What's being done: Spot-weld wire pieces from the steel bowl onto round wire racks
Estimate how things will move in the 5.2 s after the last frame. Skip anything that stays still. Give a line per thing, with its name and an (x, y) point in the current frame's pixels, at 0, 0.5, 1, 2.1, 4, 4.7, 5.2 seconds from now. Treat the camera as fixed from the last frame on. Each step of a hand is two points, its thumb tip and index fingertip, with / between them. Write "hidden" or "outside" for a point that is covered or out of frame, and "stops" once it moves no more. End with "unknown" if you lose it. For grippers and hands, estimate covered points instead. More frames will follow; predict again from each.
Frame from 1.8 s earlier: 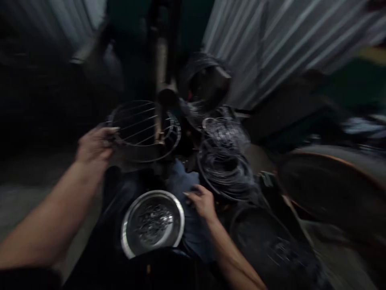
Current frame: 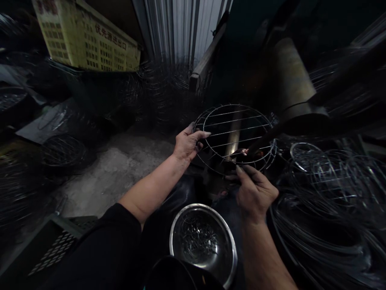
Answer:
right hand: (237, 165)/(239, 166) (240, 159)/(242, 160) (238, 165)/(242, 163) (199, 237)/(191, 236) (238, 164)/(236, 162) (238, 160)/(240, 163) (239, 162)/(241, 164)

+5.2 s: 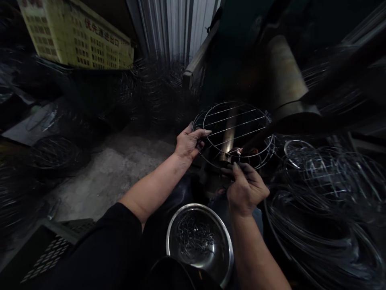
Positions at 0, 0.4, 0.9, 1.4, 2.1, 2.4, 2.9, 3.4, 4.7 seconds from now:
round wire rack: (233, 135) (233, 137) (235, 138) (234, 139) (234, 139) (234, 140) (236, 144) (245, 156) (225, 158)
left hand: (211, 131)/(202, 122) (211, 130)/(201, 126) (210, 130)/(199, 124) (211, 128)/(201, 121) (212, 128)/(202, 121) (211, 128)/(201, 120) (233, 142)/(226, 125) unknown
right hand: (234, 162)/(236, 164) (233, 162)/(236, 163) (234, 160)/(237, 160) (233, 162)/(238, 162) (232, 161)/(237, 163) (233, 162)/(237, 163) (240, 184)/(243, 183) (260, 177)/(258, 171) (250, 182)/(251, 176)

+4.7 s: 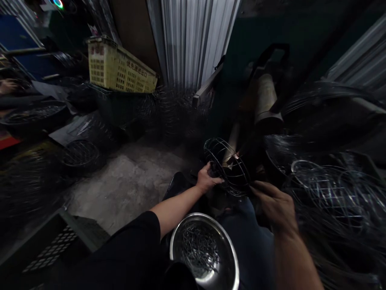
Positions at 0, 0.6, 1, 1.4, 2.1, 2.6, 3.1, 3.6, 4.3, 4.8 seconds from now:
round wire rack: (228, 166) (226, 166) (228, 168) (231, 170) (233, 174) (228, 169) (230, 171) (231, 174) (228, 171) (227, 171)
left hand: (225, 183)/(216, 163) (221, 180)/(213, 160) (221, 181)/(215, 161) (228, 187)/(220, 166) (231, 192)/(225, 173) (231, 185)/(224, 172) (232, 185)/(225, 175) (231, 187)/(226, 182) (231, 178)/(227, 181) (228, 175)/(227, 181)
right hand: (249, 187)/(251, 184) (249, 189)/(254, 184) (251, 183)/(256, 182) (253, 184)/(259, 182) (253, 185)/(258, 182) (243, 164)/(249, 164) (248, 170)/(253, 168) (253, 184)/(256, 180) (245, 164)/(249, 162) (246, 165)/(249, 163)

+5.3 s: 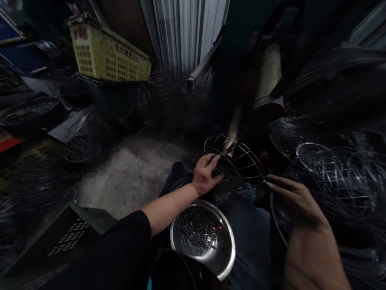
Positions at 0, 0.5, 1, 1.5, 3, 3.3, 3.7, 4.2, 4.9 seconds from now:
round wire rack: (234, 164) (234, 164) (231, 160) (232, 161) (226, 159) (228, 161) (227, 160) stops
left hand: (225, 177)/(219, 160) (225, 170)/(224, 155) (223, 166)/(222, 151) (223, 167)/(220, 150) (223, 163)/(212, 150) (223, 164)/(214, 152) (222, 163)/(213, 153) (219, 160)/(212, 155) (218, 162)/(213, 161)
right hand: (264, 182)/(265, 175) (261, 177)/(266, 173) (255, 164)/(259, 160) (254, 168)/(259, 164) (246, 153)/(250, 150) (253, 158)/(257, 155) (252, 157)/(255, 153) (244, 152)/(246, 150) (247, 156)/(249, 152)

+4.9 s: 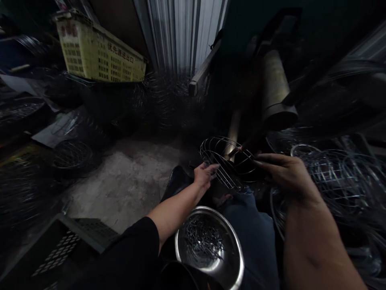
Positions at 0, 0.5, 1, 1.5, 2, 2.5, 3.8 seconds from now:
round wire rack: (228, 164) (229, 163) (231, 165) (233, 165) (236, 167) (232, 164) (229, 163)
right hand: (252, 161)/(253, 157) (253, 166)/(256, 159) (257, 169)/(258, 162) (258, 164)/(259, 155) (262, 181)/(266, 176) (258, 168)/(260, 163) (258, 169)/(260, 163)

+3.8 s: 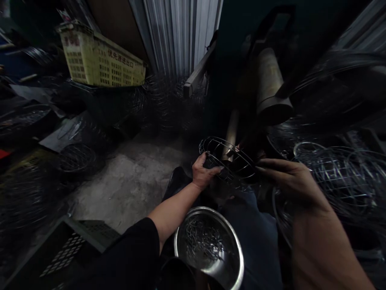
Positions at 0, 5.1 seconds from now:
round wire rack: (228, 164) (298, 185)
left hand: (222, 168)/(210, 152) (201, 214)/(194, 166)

